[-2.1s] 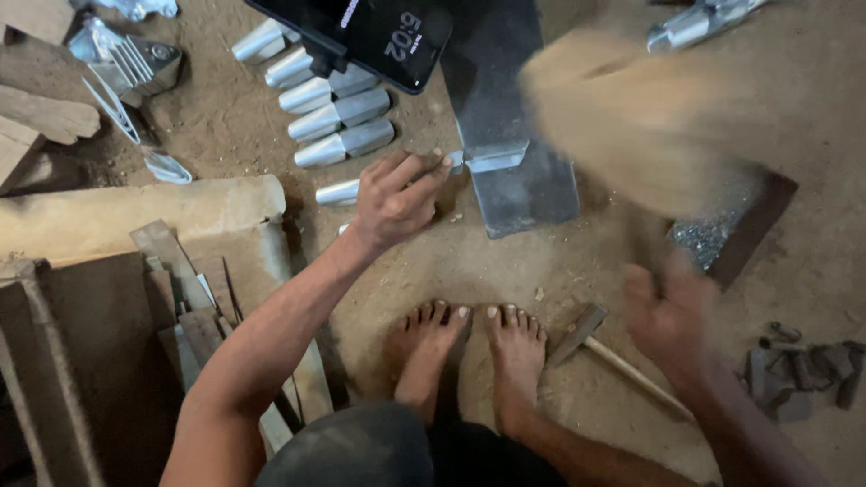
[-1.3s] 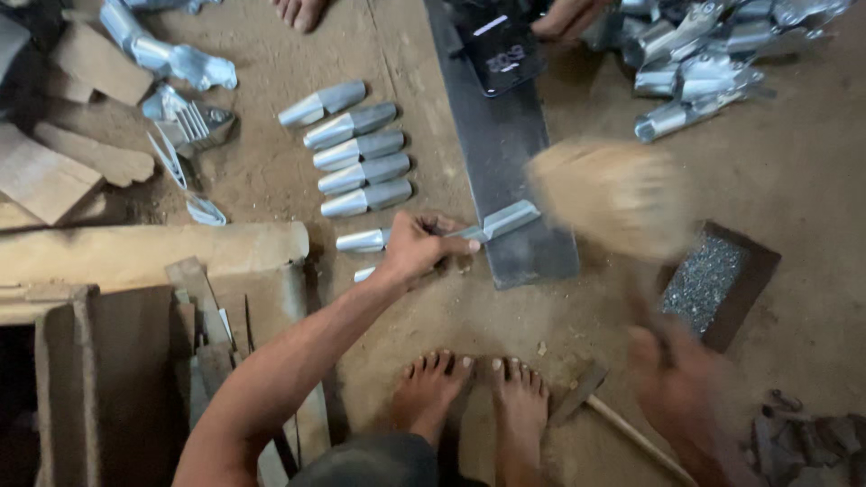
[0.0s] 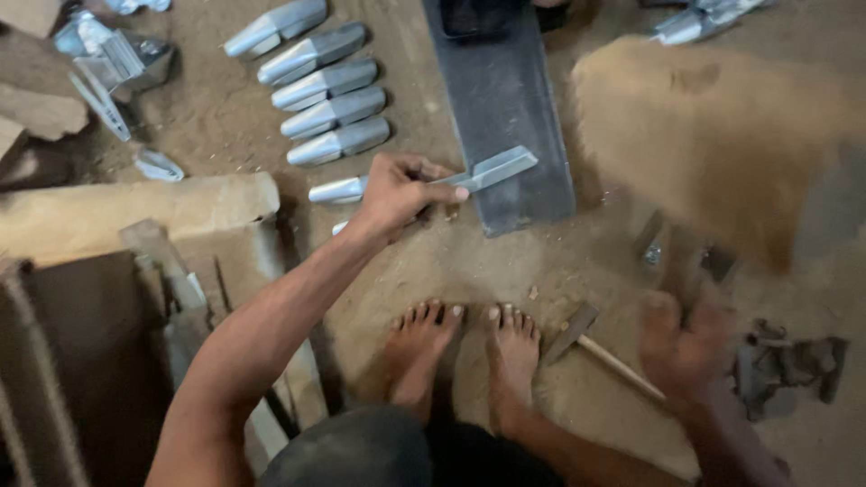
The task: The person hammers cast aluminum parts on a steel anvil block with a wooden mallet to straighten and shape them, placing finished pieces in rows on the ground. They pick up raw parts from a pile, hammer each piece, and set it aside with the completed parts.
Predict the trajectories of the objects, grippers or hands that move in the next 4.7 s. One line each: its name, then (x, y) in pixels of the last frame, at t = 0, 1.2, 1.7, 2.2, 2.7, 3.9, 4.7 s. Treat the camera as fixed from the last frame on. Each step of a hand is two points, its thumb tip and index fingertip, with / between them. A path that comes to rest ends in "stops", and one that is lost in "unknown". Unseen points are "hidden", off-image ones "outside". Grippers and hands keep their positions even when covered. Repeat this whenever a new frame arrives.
wooden mallet: (704, 149) (633, 121) (560, 141) (627, 131) (638, 121) (710, 170) (674, 187)
narrow folded silver metal piece: (474, 177) (484, 174) (485, 174) (485, 170) (487, 175) (398, 260) (398, 260)
folded silver metal piece: (341, 227) (341, 227) (341, 227) (341, 227) (341, 227) (385, 215) (503, 175)
left hand: (463, 191)/(457, 186) (457, 183)/(461, 172) (455, 176)/(460, 169) (456, 179)/(456, 172) (469, 187)/(463, 181) (398, 248)/(390, 209) (509, 202)/(514, 133)
right hand: (642, 281)/(642, 267) (636, 287)/(646, 281) (619, 290)/(633, 285) (631, 278)/(638, 267) (635, 293)/(642, 289) (650, 315)/(648, 314) (647, 314)/(646, 336)

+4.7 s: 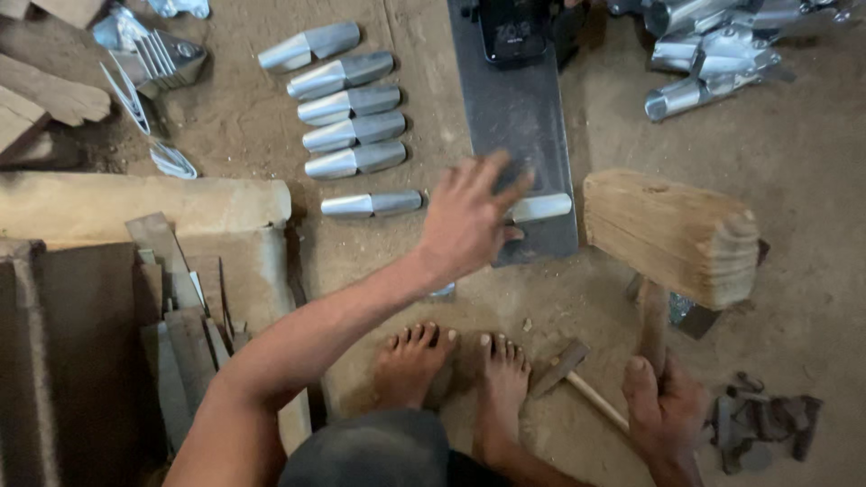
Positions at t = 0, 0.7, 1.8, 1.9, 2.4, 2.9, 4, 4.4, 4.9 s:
wooden mallet: (670, 239) (593, 223) (657, 233) (661, 239) (642, 227) (643, 235) (641, 230) (638, 223) (699, 188)
folded silver metal piece: (514, 211) (513, 206) (502, 221) (502, 221) (502, 221) (502, 221) (502, 221) (496, 205) (494, 202)
left hand: (515, 237)/(527, 173) (500, 205)/(492, 214) outside (519, 47)/(506, 32) (504, 3)/outside outside (497, 222)/(458, 175) (483, 228)/(477, 185) (462, 217)/(467, 196)
right hand: (638, 359)/(635, 380) (595, 332)/(610, 334) (632, 360)/(624, 383) (635, 363)/(627, 388) (625, 350)/(619, 377) (627, 357)/(619, 379) (624, 355)/(619, 381) (623, 352)/(619, 383) (661, 347)/(661, 348)

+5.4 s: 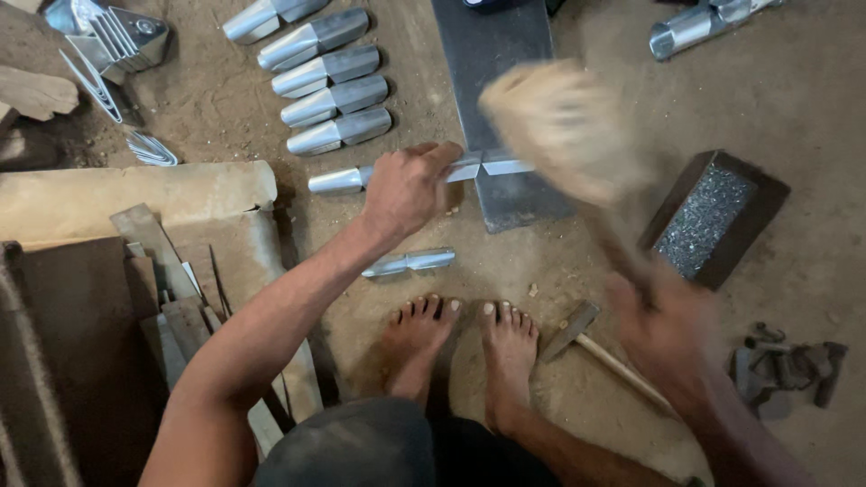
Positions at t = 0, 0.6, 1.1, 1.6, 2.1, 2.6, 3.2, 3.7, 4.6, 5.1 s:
wooden mallet: (568, 135) (723, 121) (659, 147) (743, 180) (687, 141) (574, 172) (685, 158) (671, 148) (633, 117) (694, 116)
left hand: (445, 168)/(458, 155) (440, 165)/(457, 152) (429, 169)/(446, 155) (457, 165)/(461, 188) (454, 186)/(452, 212) (468, 176)/(461, 203) (469, 180)/(462, 203) (465, 186)/(457, 208) (453, 175)/(452, 166) (445, 171)/(443, 170)
right hand: (618, 286)/(631, 281) (651, 285)/(669, 262) (625, 282)/(630, 264) (641, 302)/(650, 292) (647, 292)/(649, 292) (622, 306)/(628, 275) (635, 297)/(638, 271) (635, 289)/(638, 275) (641, 302)/(655, 290) (645, 281)/(650, 275)

